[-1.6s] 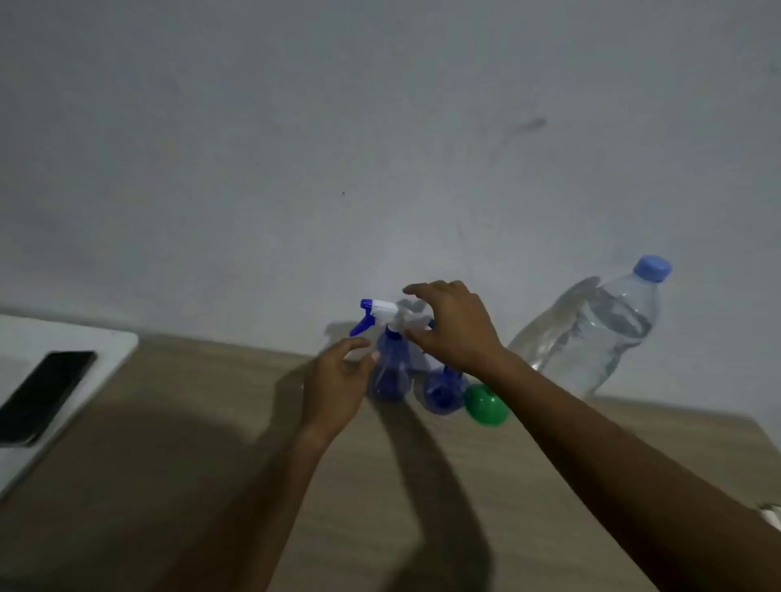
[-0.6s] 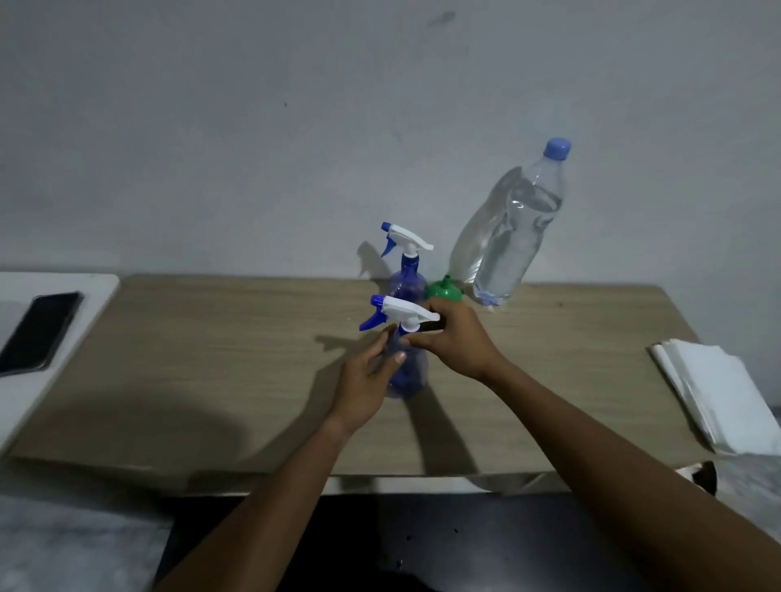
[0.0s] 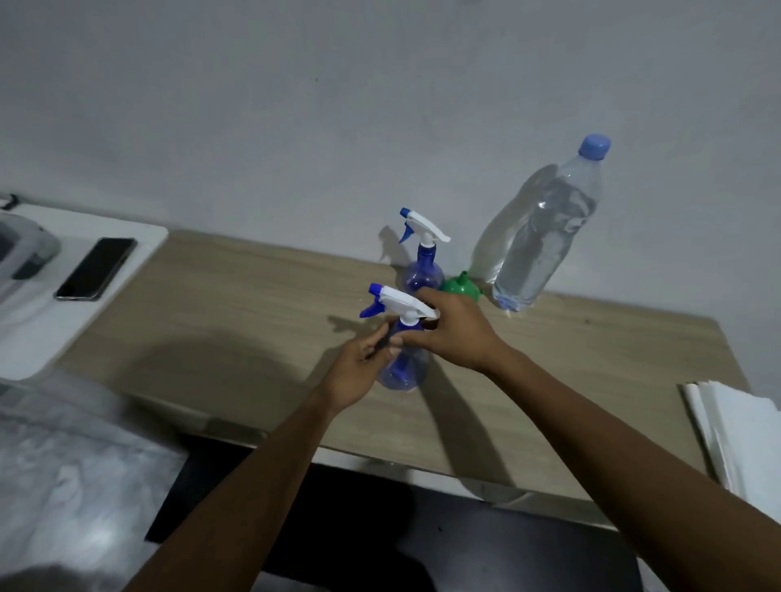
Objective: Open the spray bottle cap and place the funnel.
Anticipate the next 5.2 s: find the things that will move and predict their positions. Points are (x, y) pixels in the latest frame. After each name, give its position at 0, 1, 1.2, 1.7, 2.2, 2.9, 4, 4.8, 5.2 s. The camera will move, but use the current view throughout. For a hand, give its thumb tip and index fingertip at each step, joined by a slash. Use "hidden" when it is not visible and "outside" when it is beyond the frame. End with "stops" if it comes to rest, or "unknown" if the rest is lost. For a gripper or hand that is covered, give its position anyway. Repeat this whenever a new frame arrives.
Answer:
white and blue trigger spray cap: (402, 304) (407, 302) (405, 302) (406, 301) (403, 306) (404, 299) (430, 218) (406, 319) (414, 325)
right hand: (394, 338)/(410, 319) (414, 334)/(411, 328) (391, 336)/(409, 321) (414, 334)/(412, 326) (399, 332)/(418, 315) (398, 335)/(415, 318) (428, 262)/(435, 249) (413, 338)/(414, 328) (451, 287)/(464, 274)

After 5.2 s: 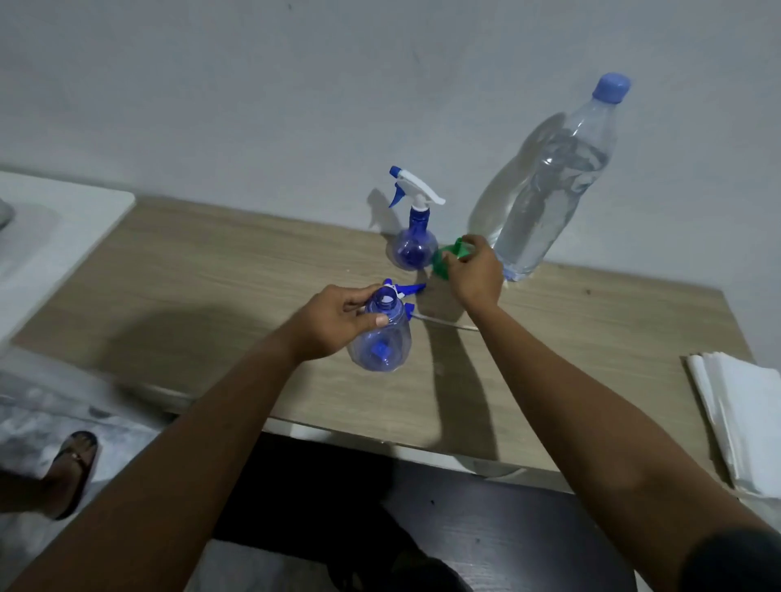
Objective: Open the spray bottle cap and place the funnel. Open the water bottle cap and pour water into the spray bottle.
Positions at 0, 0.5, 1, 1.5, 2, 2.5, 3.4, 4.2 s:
translucent blue spray bottle body: (382, 336) (381, 337) (381, 338) (378, 340) (381, 339) (377, 343) (395, 349) (395, 349)
green plastic funnel: (449, 259) (444, 280) (431, 266) (439, 274) (400, 264) (385, 279) stops
left hand: (382, 321)/(388, 293) (383, 319)/(388, 292) (381, 318)/(390, 291) (388, 320)/(397, 296) (380, 318)/(389, 302) (387, 320)/(393, 304) (394, 358)/(358, 345) (603, 181)/(573, 153)
right hand: (446, 255)/(460, 241) (454, 269)/(461, 262) (432, 294)/(433, 278) (423, 303)/(439, 270) (392, 302)/(410, 248) (380, 320)/(399, 257) (469, 305)/(490, 254) (593, 113)/(599, 93)

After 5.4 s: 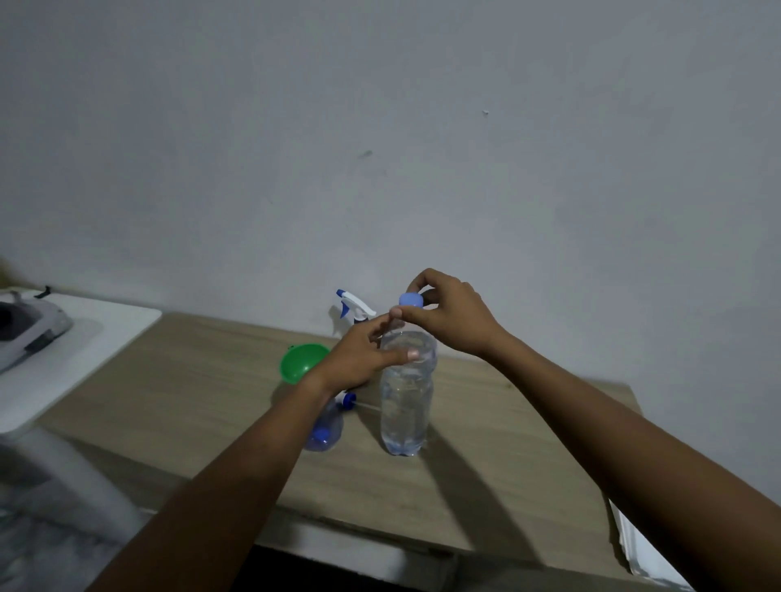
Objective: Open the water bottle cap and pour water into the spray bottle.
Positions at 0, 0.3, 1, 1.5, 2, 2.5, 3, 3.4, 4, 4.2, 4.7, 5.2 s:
large clear water bottle: (408, 383) (408, 383) (407, 385) (407, 384) (407, 385) (408, 384) (406, 377) (406, 375) (405, 377) (399, 379) (371, 386) (373, 390)
light blue bottle cap: (411, 300) (411, 300) (412, 301) (411, 301) (412, 301) (433, 289) (446, 450) (442, 466) (436, 464) stops
left hand: (420, 352)/(414, 315) (415, 347)/(414, 316) (416, 348)/(417, 318) (420, 347)/(416, 318) (418, 349)/(417, 320) (417, 353)/(411, 317) (415, 356)/(406, 318) (412, 356)/(407, 318) (396, 346)/(376, 308) (331, 373)/(312, 333) (314, 417)/(297, 381) (318, 413)/(318, 382)
right hand: (391, 310)/(409, 300) (395, 309)/(411, 305) (393, 311)/(415, 306) (389, 312)/(418, 305) (391, 312)/(412, 299) (428, 293)/(422, 289) (439, 459)/(444, 447) (435, 475)/(444, 452) (382, 389)/(423, 327) (374, 385)/(411, 339) (334, 396)/(379, 349) (326, 387)/(375, 356)

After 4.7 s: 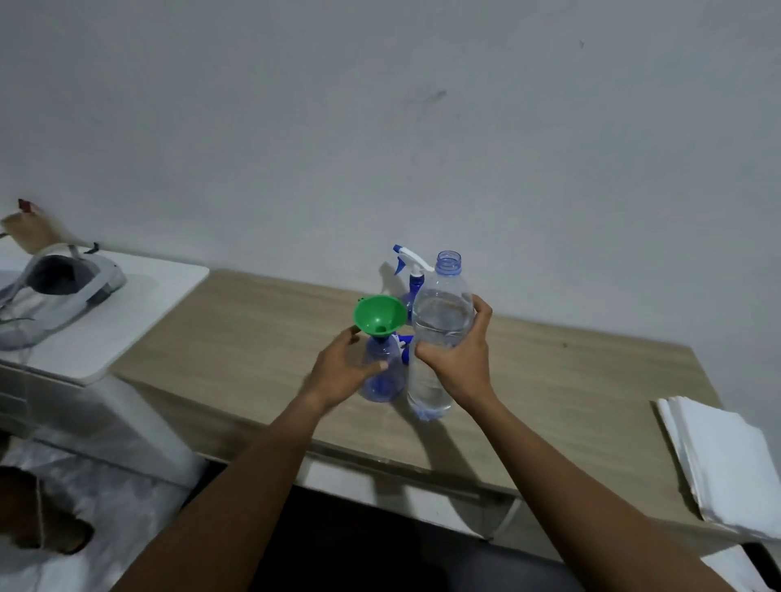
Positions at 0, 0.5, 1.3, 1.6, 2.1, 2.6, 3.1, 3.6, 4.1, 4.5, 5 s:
large clear water bottle: (439, 339) (430, 339) (438, 362) (446, 391) (460, 408) (464, 414) (473, 418) stops
left hand: (390, 367)/(366, 333) (388, 364)/(385, 335) (387, 362)/(389, 343) stops
right hand: (414, 346)/(460, 301) (407, 337)/(456, 308) (427, 356)/(454, 316) (427, 381)/(437, 329) (434, 391)/(433, 345) (430, 391)/(415, 342) (435, 394)/(416, 350) (436, 393)/(421, 357) (433, 393)/(411, 355) (436, 395)/(424, 361) (439, 394)/(424, 368)

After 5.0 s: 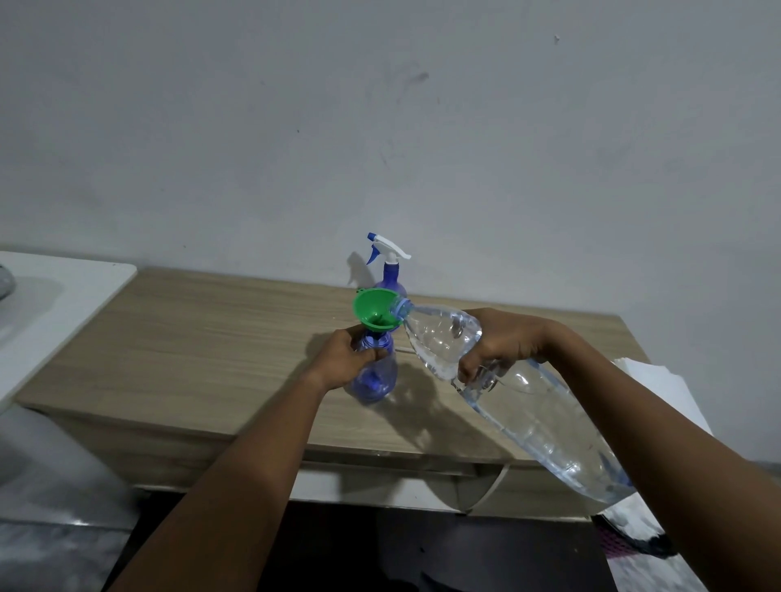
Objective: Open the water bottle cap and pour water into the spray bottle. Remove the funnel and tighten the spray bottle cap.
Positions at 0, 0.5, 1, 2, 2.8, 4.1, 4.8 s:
translucent blue spray bottle body: (372, 371) (372, 370) (373, 368) (365, 387) (315, 359) (325, 342) (322, 338)
white and blue trigger spray cap: hidden hidden hidden (370, 324) (370, 324) (360, 292) (325, 251)
green plastic funnel: (379, 310) (379, 310) (379, 310) (375, 329) (365, 368) stops
large clear water bottle: (512, 395) (485, 376) (447, 318) (448, 297) stops
left hand: (386, 351)/(381, 333) (384, 352)/(381, 333) (385, 353)/(380, 333) (373, 375)/(375, 355) (315, 352)/(314, 325) (327, 336)/(327, 314) (326, 335)/(329, 309)
right hand: (460, 377)/(444, 352) (448, 367)/(442, 323) (427, 319)/(459, 281) (368, 361)/(392, 311) (362, 386)/(374, 342) (361, 323)/(372, 323) (352, 292)/(353, 297)

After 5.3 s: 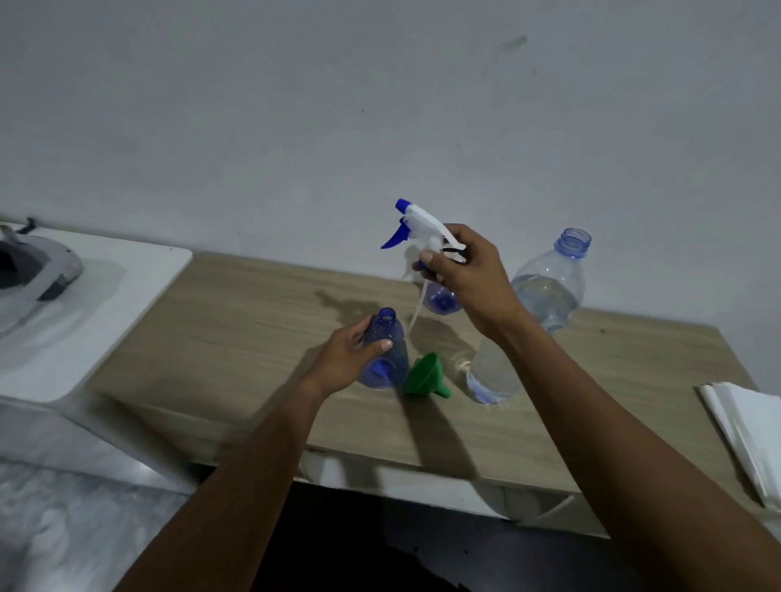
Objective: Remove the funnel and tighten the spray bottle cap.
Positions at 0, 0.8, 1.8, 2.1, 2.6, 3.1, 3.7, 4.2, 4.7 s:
white and blue trigger spray cap: (425, 228) (383, 244) (372, 281) (374, 279) (383, 285) (393, 287) (389, 284) stops
right hand: (425, 257)/(425, 239) (392, 278)/(392, 261) (383, 314)/(378, 302) (381, 314)/(389, 307) (381, 321)/(384, 311) (386, 326)/(396, 314) (391, 323)/(387, 313) (395, 325)/(391, 307) (382, 329)/(398, 316)

